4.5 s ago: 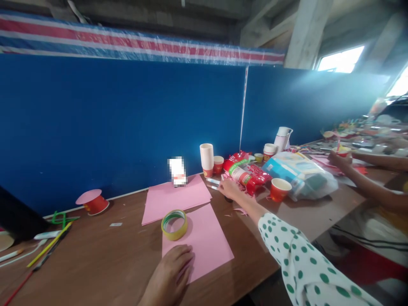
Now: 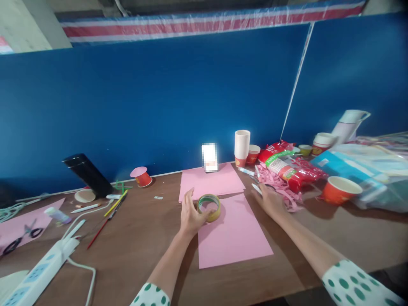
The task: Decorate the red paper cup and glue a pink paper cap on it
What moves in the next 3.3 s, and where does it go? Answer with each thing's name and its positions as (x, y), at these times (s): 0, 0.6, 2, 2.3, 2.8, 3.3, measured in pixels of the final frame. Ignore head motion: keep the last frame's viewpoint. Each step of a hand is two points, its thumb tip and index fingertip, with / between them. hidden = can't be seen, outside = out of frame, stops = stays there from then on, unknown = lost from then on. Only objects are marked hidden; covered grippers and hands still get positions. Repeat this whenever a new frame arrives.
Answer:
left hand: (211, 209)/(194, 189) (211, 212)/(199, 193) (259, 276)/(246, 237) (262, 282)/(248, 241) (209, 218)/(201, 205) (226, 228)/(228, 230)

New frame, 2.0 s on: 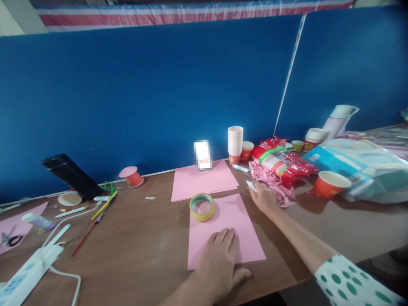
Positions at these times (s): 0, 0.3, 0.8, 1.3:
left hand: (252, 275)/(239, 235) (255, 281)/(241, 239) (201, 218)/(193, 204) (218, 228)/(221, 229)

